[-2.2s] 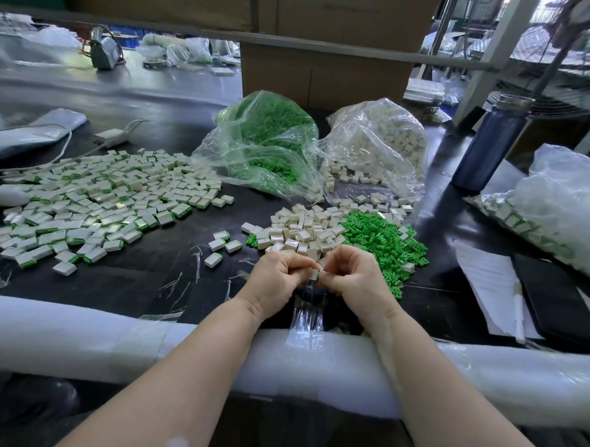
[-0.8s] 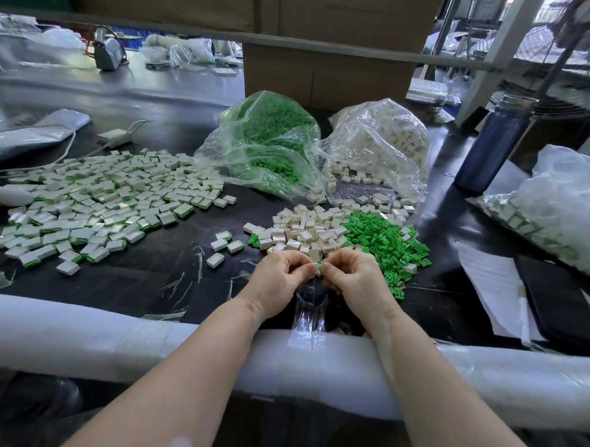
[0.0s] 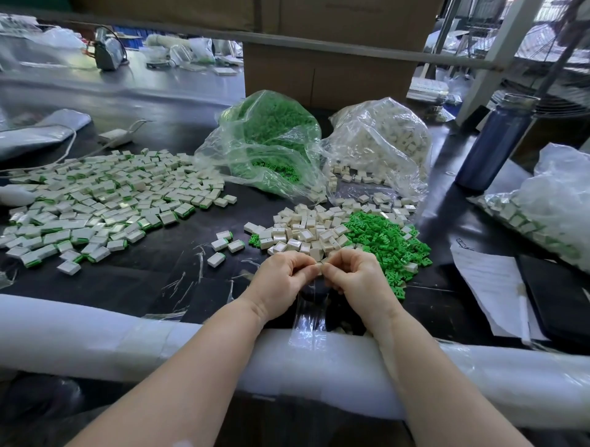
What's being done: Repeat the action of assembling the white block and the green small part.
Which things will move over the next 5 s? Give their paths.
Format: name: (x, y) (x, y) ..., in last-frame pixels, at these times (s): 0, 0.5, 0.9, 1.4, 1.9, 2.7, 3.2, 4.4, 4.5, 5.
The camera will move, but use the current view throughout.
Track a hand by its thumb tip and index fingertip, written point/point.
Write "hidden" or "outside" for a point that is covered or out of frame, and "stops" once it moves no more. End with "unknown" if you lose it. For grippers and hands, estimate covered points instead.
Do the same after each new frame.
white plastic block: (317, 269) (314, 265) (314, 263) hidden hidden (311, 254) (223, 244) hidden hidden (221, 252)
small green clip: (320, 265) (319, 262) (318, 260) hidden hidden (315, 252) hidden hidden hidden (226, 256)
small green clip: (254, 241) (254, 241) (254, 241) (254, 241) (254, 241) (254, 241) (254, 241) (269, 251) (270, 250) (322, 255)
white block with green insert: (217, 260) (217, 260) (217, 260) (217, 260) (217, 260) (217, 260) hidden (203, 264) stops
left hand: (320, 265)/(322, 269) (318, 263)/(325, 262) (320, 262)/(324, 258) (325, 272)/(330, 266) (325, 272)/(332, 268) (314, 254)/(317, 252) (245, 245)/(236, 226) (265, 251)/(259, 240) (270, 249)/(261, 239) (313, 260)/(319, 238)
right hand: (316, 266)/(321, 273) (315, 260)/(320, 264) (317, 248)/(306, 257) (315, 258)/(305, 268) (314, 258)/(306, 266) (321, 251)/(326, 253) (343, 240)/(346, 248) (344, 242)/(345, 251) (341, 245)/(343, 252) (321, 260)/(324, 249)

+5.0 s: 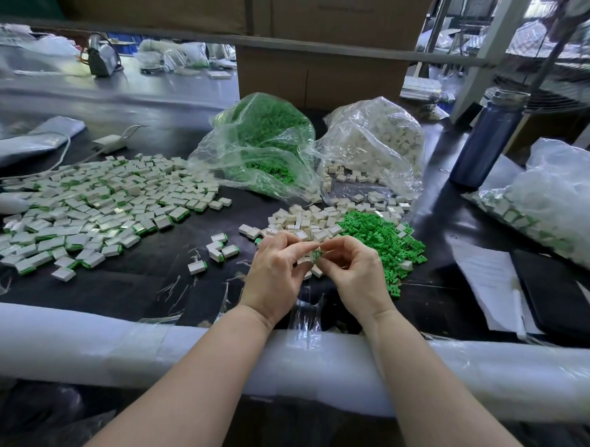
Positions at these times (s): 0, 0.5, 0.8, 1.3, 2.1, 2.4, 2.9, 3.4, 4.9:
white plastic block: (306, 274) (308, 274) (312, 274) (303, 253) (310, 260) (310, 262) (310, 269) (313, 274) (305, 263)
small green clip: (315, 254) (323, 253) (322, 251) (318, 254) (318, 254) (315, 258) (315, 268) hidden (308, 261)
left hand: (307, 260)/(313, 238) (311, 265)/(301, 255) (314, 270)/(314, 264) (299, 254)/(304, 248) (312, 262)/(317, 254) (313, 264)/(314, 259) (311, 267)/(317, 265) (314, 273)/(320, 269) (309, 266)/(316, 262)
right hand: (315, 260)/(318, 249) (322, 255)/(321, 250) (322, 253)/(323, 250) (317, 254)/(322, 251) (319, 253)/(321, 250) (317, 257)/(317, 253) (317, 265)/(318, 257) (313, 272)/(319, 267) (308, 264)/(312, 266)

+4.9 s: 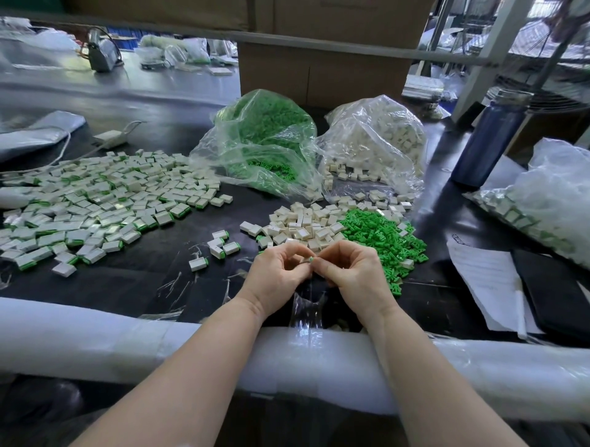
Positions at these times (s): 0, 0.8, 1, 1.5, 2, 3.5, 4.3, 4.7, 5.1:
white plastic block: (307, 261) hidden hidden hidden hidden (283, 241) (241, 245) (221, 246) (221, 246)
small green clip: (311, 259) hidden hidden hidden hidden (286, 238) hidden hidden hidden
small green clip: hidden (263, 255) (263, 255) (263, 255) (263, 255) hidden hidden (305, 251) (329, 246)
left hand: (310, 264)/(318, 260) (321, 265)/(326, 258) (321, 268)/(327, 261) (321, 271)/(326, 267) (319, 272)/(325, 268) (284, 241)/(289, 231) (259, 249)/(257, 246) (301, 253)/(303, 247) (318, 264)/(318, 251)
right hand: (310, 262)/(314, 263) (310, 253)/(299, 262) (310, 255)/(301, 264) (311, 257)/(303, 266) (311, 256)/(304, 267) (322, 245)/(325, 252) (329, 244)/(332, 254) (314, 258)/(311, 246) (328, 251)/(325, 235)

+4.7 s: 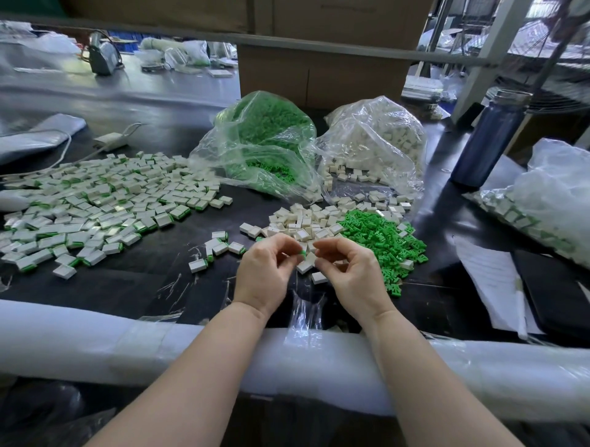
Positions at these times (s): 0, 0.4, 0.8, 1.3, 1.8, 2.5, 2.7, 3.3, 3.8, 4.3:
white plastic block: (319, 277) (319, 277) (323, 277) (313, 259) (312, 263) (310, 260) (307, 258) (312, 263) (306, 262) (309, 259)
small green clip: (304, 253) (328, 247) (324, 250) (319, 254) (316, 257) (316, 254) (316, 253) (313, 256) stops
left hand: (300, 254)/(302, 248) (317, 265)/(318, 252) (325, 274)/(323, 270) (313, 258)/(315, 254) (308, 259)/(317, 256) (315, 267)/(317, 254) (309, 253)/(313, 255) (310, 259)/(315, 266) (312, 262)/(317, 259) (314, 259)/(317, 254)
right hand: (313, 259)/(310, 248) (327, 252)/(324, 236) (330, 250)/(325, 236) (319, 254)/(320, 252) (316, 261)/(317, 257) (317, 257)/(320, 255) (318, 253)/(318, 253) (314, 260)/(315, 266) (311, 259)/(314, 262) (313, 250)/(308, 252)

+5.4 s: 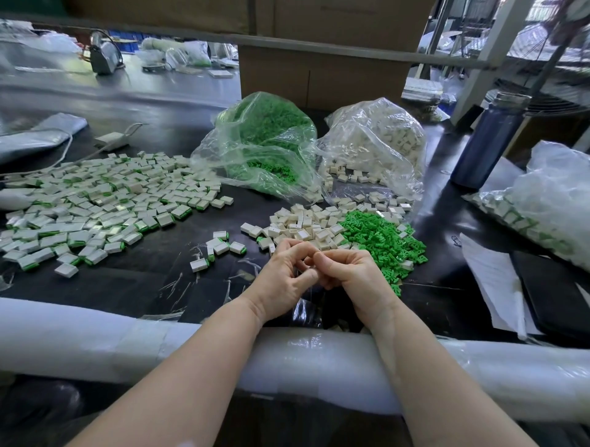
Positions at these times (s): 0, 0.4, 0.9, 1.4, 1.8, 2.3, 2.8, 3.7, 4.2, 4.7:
white plastic block: hidden hidden hidden (316, 258) (313, 260) (287, 244) (260, 244) (214, 244) stops
small green clip: hidden hidden hidden (319, 257) (316, 258) (289, 242) hidden hidden hidden hidden
white plastic block: hidden hidden hidden hidden hidden hidden hidden hidden (269, 249) (303, 253)
left hand: (317, 270)/(325, 263) (317, 271)/(326, 267) (317, 271)/(326, 268) (320, 260)/(321, 257) (320, 260)/(317, 258) (289, 242)/(290, 236) (253, 247)/(247, 237) (266, 251)/(266, 238) (267, 245)/(263, 238) (311, 260)/(312, 237)
right hand: (310, 256)/(306, 264) (309, 259)/(305, 265) (309, 259)/(303, 265) (317, 245)/(303, 254) (315, 255)/(317, 258) (321, 245)/(329, 251) (351, 235)/(355, 248) (371, 256)/(376, 245) (380, 260)/(377, 248) (379, 256)/(389, 243)

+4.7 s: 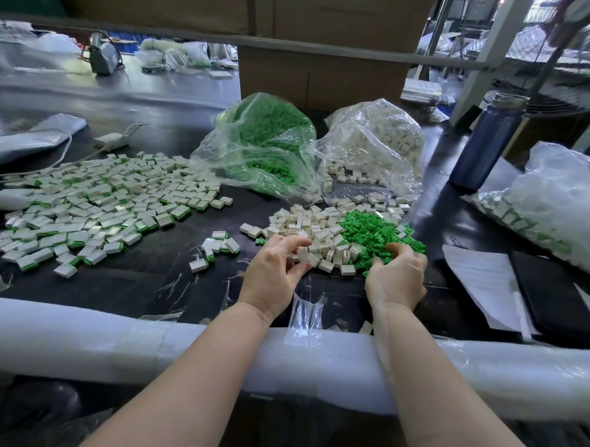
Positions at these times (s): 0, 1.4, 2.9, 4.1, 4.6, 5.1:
white plastic block: (302, 253) (306, 258) (313, 258) (310, 258) (312, 263) (314, 262)
small green clip: hidden (332, 249) (318, 253) hidden (317, 261) hidden
left hand: (310, 260)/(311, 238) (310, 264)/(313, 252) (312, 258)/(313, 253) (314, 262)/(318, 254) (312, 258)/(316, 266) (314, 257)/(321, 263)
right hand: (378, 257)/(388, 243) (333, 247)/(328, 244) (319, 256)/(317, 256) stops

